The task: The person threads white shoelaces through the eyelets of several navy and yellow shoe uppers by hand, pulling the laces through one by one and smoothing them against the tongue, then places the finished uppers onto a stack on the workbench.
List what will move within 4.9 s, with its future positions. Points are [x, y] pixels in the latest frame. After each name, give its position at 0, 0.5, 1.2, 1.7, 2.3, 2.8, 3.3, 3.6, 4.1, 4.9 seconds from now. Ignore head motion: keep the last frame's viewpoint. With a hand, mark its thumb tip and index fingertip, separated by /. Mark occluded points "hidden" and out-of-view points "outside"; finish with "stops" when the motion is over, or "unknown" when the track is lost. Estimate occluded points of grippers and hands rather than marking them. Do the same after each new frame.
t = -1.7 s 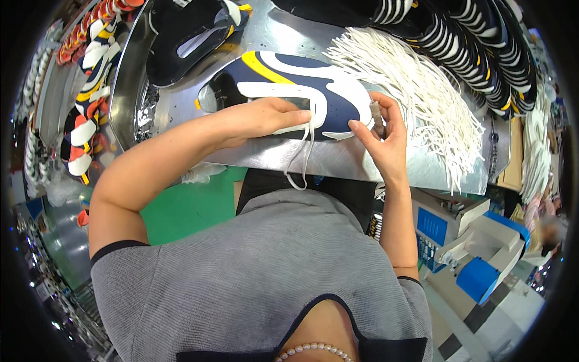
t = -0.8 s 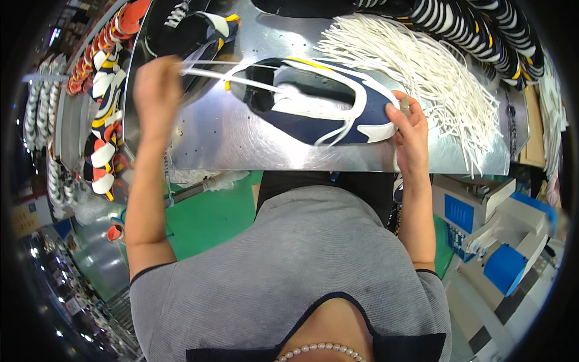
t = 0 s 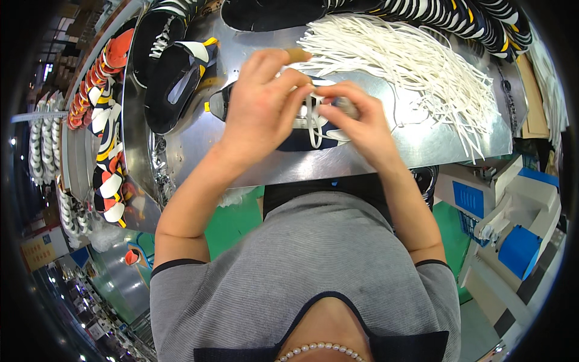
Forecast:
navy, white and yellow shoe upper: [299, 116] [282, 119] [287, 114] [285, 120] [294, 136] [287, 133] [288, 132] [284, 131] [281, 136] [277, 148]
white shoelace: [313, 118] [314, 133] [316, 138] [316, 138] [317, 130] [316, 132] [311, 129] [307, 129] [305, 135] [308, 176]
small lacing hook tool: [346, 107] [328, 102] [335, 120] hidden hidden [339, 89] [318, 156] [313, 151] [312, 159] [301, 148]
left hand: [305, 90]/[302, 85] [295, 88]/[297, 112] [301, 112]/[294, 102] [295, 117]/[295, 123] [232, 168]/[231, 162] [298, 150]/[290, 143] [297, 148]/[285, 129] [300, 153]/[294, 141] [294, 165]/[294, 153] [289, 185]/[292, 179]
right hand: [319, 108]/[317, 96] [309, 107]/[318, 89] [322, 114]/[327, 114] [331, 111]/[335, 107] [320, 91]/[327, 81] [337, 90]/[336, 80] [319, 159]/[325, 151] [313, 151]/[323, 143] [314, 155]/[322, 145] [302, 157]/[300, 149]

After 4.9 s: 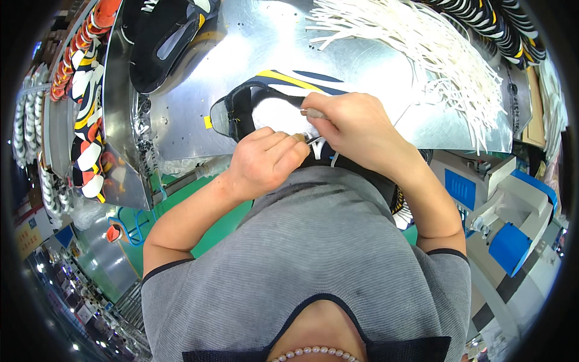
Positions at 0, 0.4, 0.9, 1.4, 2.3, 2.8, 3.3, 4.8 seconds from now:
navy, white and yellow shoe upper: [285, 110] [296, 109] [293, 111] [306, 108] [297, 114] [299, 112] [295, 100] [306, 76]
white shoelace: [318, 145] [322, 141] hidden hidden [333, 127] [321, 124] [327, 98] [338, 88]
small lacing hook tool: [313, 113] [328, 124] hidden hidden [347, 94] [364, 95] [379, 96] [353, 156]
left hand: [294, 155]/[301, 147] [304, 153]/[310, 147] [313, 134]/[307, 132] [318, 139]/[325, 129] [307, 110]/[294, 87] [301, 111]/[296, 89] [292, 92]/[284, 67] [326, 100]/[324, 77]
right hand: [313, 123]/[311, 114] [320, 129]/[316, 116] [329, 115]/[322, 107] [348, 67]/[341, 51] [336, 101]/[342, 86] [325, 110]/[331, 103] [364, 103]/[369, 93] [334, 160]/[335, 153]

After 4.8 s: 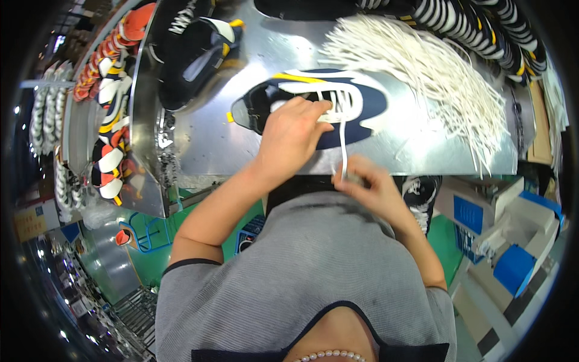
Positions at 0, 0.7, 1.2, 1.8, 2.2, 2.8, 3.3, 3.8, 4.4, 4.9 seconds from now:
navy, white and yellow shoe upper: [312, 107] [310, 114] [312, 112] [313, 111] [318, 119] [331, 118] [335, 126] [326, 125] [325, 120] [321, 122]
white shoelace: [341, 118] [345, 110] [349, 121] [341, 114] [349, 127] [357, 148] [361, 132] [357, 135] [340, 133] [338, 133]
small lacing hook tool: [355, 179] [367, 90] [367, 146] [353, 141] [365, 151] [362, 126] [395, 113] [377, 116] hidden hidden
left hand: [330, 129]/[328, 108] [334, 132]/[320, 120] [333, 131]/[317, 121] [332, 131]/[317, 121] [335, 141]/[332, 134] [342, 144]/[344, 141] [349, 145]/[334, 94] [353, 125]/[337, 101] [330, 121]/[333, 108] [324, 117]/[323, 101]
right hand: [336, 183]/[338, 177] [347, 88]/[354, 76] [357, 145]/[372, 125] [350, 141]/[356, 143] [363, 156]/[368, 146] [350, 130]/[349, 121] [372, 115]/[369, 111] [364, 113]/[369, 107] [346, 129]/[352, 119] [349, 120]/[355, 117]

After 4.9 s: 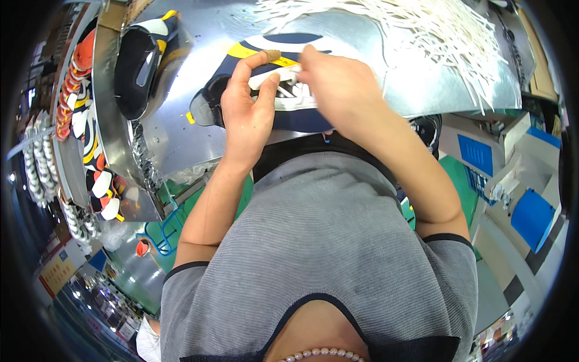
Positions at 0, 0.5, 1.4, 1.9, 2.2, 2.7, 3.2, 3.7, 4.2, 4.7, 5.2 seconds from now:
navy, white and yellow shoe upper: [271, 83] [276, 81] [286, 66] [280, 72] [283, 68] [284, 66] [283, 73] [287, 74] [293, 68] [273, 72] [306, 132]
white shoelace: [294, 91] [304, 76] [306, 61] [304, 68] [302, 54] [311, 56] [316, 65] [314, 67] [323, 60] [315, 59] [334, 110]
small lacing hook tool: hidden [333, 55] [330, 108] [335, 76] [325, 60] [322, 91] [344, 43] [330, 31] [352, 36] [338, 26] [361, 32]
left hand: [274, 77]/[268, 60] [290, 73]/[257, 35] [279, 49]/[264, 30] [275, 92]/[270, 76] [293, 87]/[277, 75] [292, 91]/[280, 77] [294, 98]/[282, 75] [282, 96]/[260, 68] [246, 90]/[226, 63] [209, 96]/[233, 60] [168, 68]/[154, 62]
right hand: [303, 72]/[310, 67] [319, 59]/[320, 51] [307, 109]/[302, 91] [303, 77]/[309, 77] [297, 61]/[304, 56] [317, 90]/[329, 90] [348, 45]/[344, 47] [334, 35]/[331, 35] [358, 33]/[347, 33] [344, 23]/[329, 22] [321, 32]/[322, 19]

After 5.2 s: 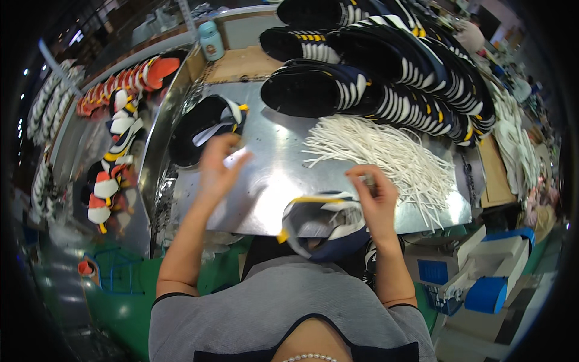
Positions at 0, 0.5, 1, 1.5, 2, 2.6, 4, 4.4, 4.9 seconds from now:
navy, white and yellow shoe upper: [326, 226] [331, 229] [336, 219] [412, 271] [375, 301] [370, 297] hidden hidden hidden
white shoelace: [344, 217] [326, 255] [319, 242] [416, 282] [373, 306] hidden hidden hidden hidden
small lacing hook tool: [367, 181] [401, 218] [423, 244] [437, 262] hidden hidden [413, 168] [328, 128] [364, 141]
black-lined shoe upper with yellow tab: [204, 129] [244, 130] [281, 86] stops
bundle of white shoelaces: [385, 156] [385, 156] [385, 156] [385, 156] [385, 156] [385, 156] [354, 141] [274, 122] [274, 127]
left hand: [248, 152]/[237, 140] [281, 141]/[283, 126] [288, 113]/[292, 95] [335, 214]/[349, 209] [326, 226]/[339, 221] [343, 228]/[359, 214] [342, 155]/[345, 130] [253, 136]/[253, 112] [340, 91]/[319, 81]
right hand: [349, 177]/[352, 171] [299, 226]/[301, 210] [311, 210]/[325, 180] [431, 264]/[440, 257] [386, 296]/[394, 300] [386, 296]/[382, 298] [409, 168]/[407, 162] [326, 131]/[324, 126] [359, 144]/[356, 136]

